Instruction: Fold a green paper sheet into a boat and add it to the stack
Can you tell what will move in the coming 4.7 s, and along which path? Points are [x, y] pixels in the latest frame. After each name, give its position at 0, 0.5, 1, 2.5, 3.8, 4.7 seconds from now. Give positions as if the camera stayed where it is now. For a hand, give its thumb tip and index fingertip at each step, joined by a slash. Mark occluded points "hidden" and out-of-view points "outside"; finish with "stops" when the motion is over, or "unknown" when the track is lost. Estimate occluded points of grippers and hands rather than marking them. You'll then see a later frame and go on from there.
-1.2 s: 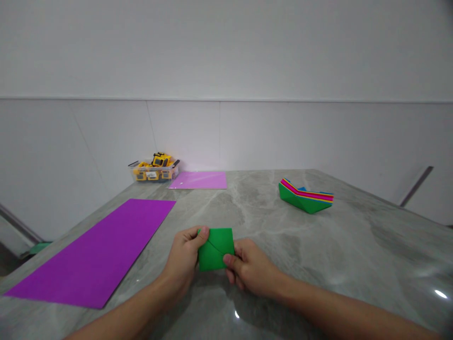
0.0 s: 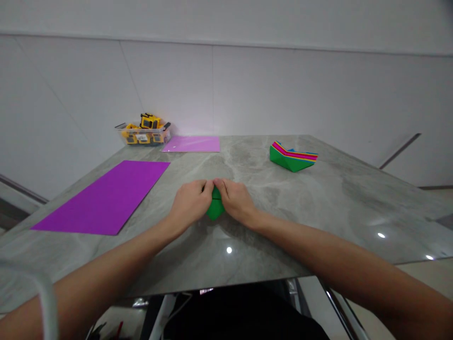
green folded paper boat: [216, 203] [221, 204] [222, 186] [214, 185] [216, 180] [217, 187]
left hand: [212, 182]/[212, 198] [216, 173]/[219, 193] [226, 185]/[224, 189] [208, 169]/[205, 184] [220, 181]/[217, 189] [215, 176]/[214, 184]
right hand: [215, 180]/[216, 193] [215, 171]/[221, 196] [232, 163]/[233, 185] [211, 191]/[215, 189] [213, 185]/[219, 194] [220, 189]/[219, 178]

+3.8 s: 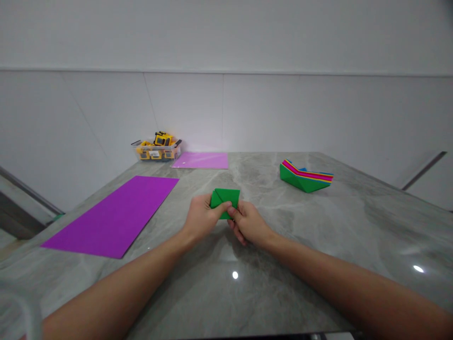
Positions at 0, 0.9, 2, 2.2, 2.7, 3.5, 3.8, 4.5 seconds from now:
green folded paper boat: [226, 201] [227, 208] [229, 215] [229, 216] [229, 217] [228, 219] stops
left hand: [231, 203]/[227, 212] [225, 197]/[223, 205] [230, 203]/[233, 204] stops
right hand: [223, 207]/[229, 217] [229, 211]/[229, 199] [237, 206]/[228, 202] [236, 207]/[229, 202] [236, 205]/[231, 203] stops

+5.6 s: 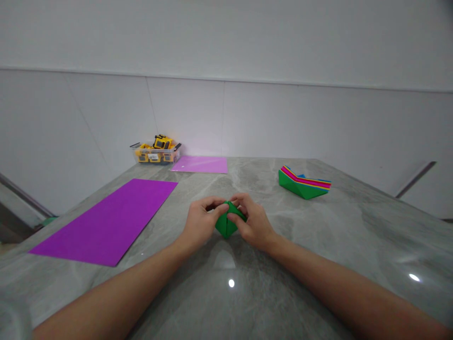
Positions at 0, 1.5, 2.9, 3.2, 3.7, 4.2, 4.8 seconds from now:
left hand: [228, 206]/[229, 206] [229, 206]/[231, 209] [220, 200]/[221, 203] [230, 204]/[228, 208] [229, 205]/[225, 212] [230, 206]/[230, 212] [213, 193]/[213, 202]
right hand: [232, 214]/[232, 205] [234, 210]/[235, 208] [226, 213]/[228, 213] [229, 212]/[231, 219] [232, 206]/[241, 223] [232, 208]/[225, 207] [238, 209]/[237, 210]

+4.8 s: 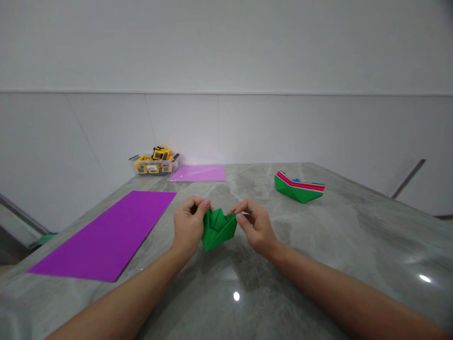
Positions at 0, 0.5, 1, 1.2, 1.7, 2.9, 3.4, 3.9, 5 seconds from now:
green folded paper boat: [218, 228] [216, 219] [223, 216] [223, 219] [223, 220] [226, 228] [226, 233] [226, 232] [231, 214]
left hand: [210, 202]/[211, 211] [202, 195]/[204, 203] [208, 211]/[217, 206] [208, 213]/[218, 208] [222, 231]/[217, 226] [226, 236]/[230, 234] [225, 232]/[220, 238] [224, 227]/[220, 233] [230, 214]/[230, 215]
right hand: [235, 217]/[234, 218] [229, 226]/[235, 231] [234, 222]/[231, 222] [237, 221]/[236, 220] [235, 234]/[224, 230] [230, 235]/[233, 235] [231, 228]/[237, 233] [230, 224]/[229, 226] [222, 224]/[226, 203]

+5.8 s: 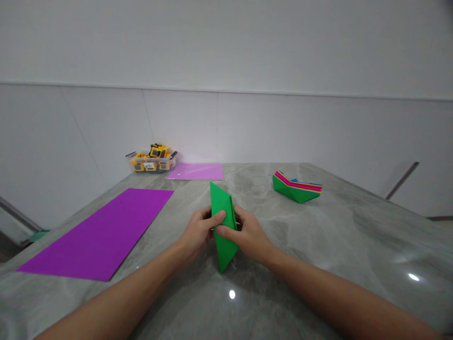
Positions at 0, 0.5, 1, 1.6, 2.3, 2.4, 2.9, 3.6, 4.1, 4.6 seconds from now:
green folded paper boat: [224, 225] [221, 220] [218, 230] [221, 235] [221, 243] [219, 249] [217, 247] [221, 243] [218, 240] [218, 237]
left hand: [229, 212]/[232, 212] [224, 210]/[222, 212] [224, 206]/[217, 224] [228, 212]/[223, 232] [234, 218]/[238, 235] [235, 222]/[238, 236] [237, 223]/[240, 240] [234, 217]/[234, 238] [226, 212]/[221, 231] [224, 210]/[217, 231]
right hand: [217, 228]/[216, 212] [217, 228]/[229, 242] [211, 238]/[229, 266] [220, 227]/[230, 244] [230, 215]/[239, 240] [231, 216]/[240, 243] [233, 213]/[242, 242] [230, 225]/[239, 255] [223, 229]/[230, 258] [219, 238]/[227, 269]

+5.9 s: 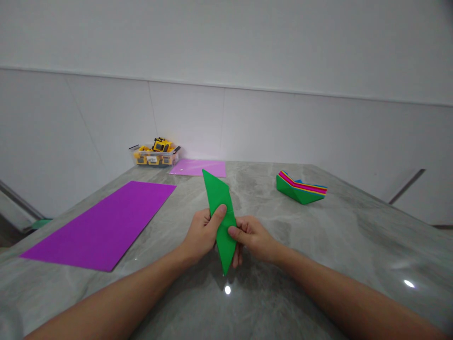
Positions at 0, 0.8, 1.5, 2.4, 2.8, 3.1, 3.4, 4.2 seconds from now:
green folded paper boat: [222, 219] [219, 211] [224, 211] [231, 224] [230, 231] [228, 233] [226, 236] [220, 245]
left hand: [228, 205]/[225, 231] [219, 197]/[220, 217] [225, 202]/[217, 227] [235, 213]/[232, 237] [240, 216]/[242, 247] [238, 217]/[234, 244] [237, 216]/[227, 243] [244, 237]/[243, 243]
right hand: [227, 230]/[222, 244] [216, 241]/[228, 265] [213, 253]/[230, 271] [221, 238]/[235, 252] [228, 234]/[241, 252] [234, 231]/[249, 249] [240, 218]/[259, 243] [233, 229]/[250, 245]

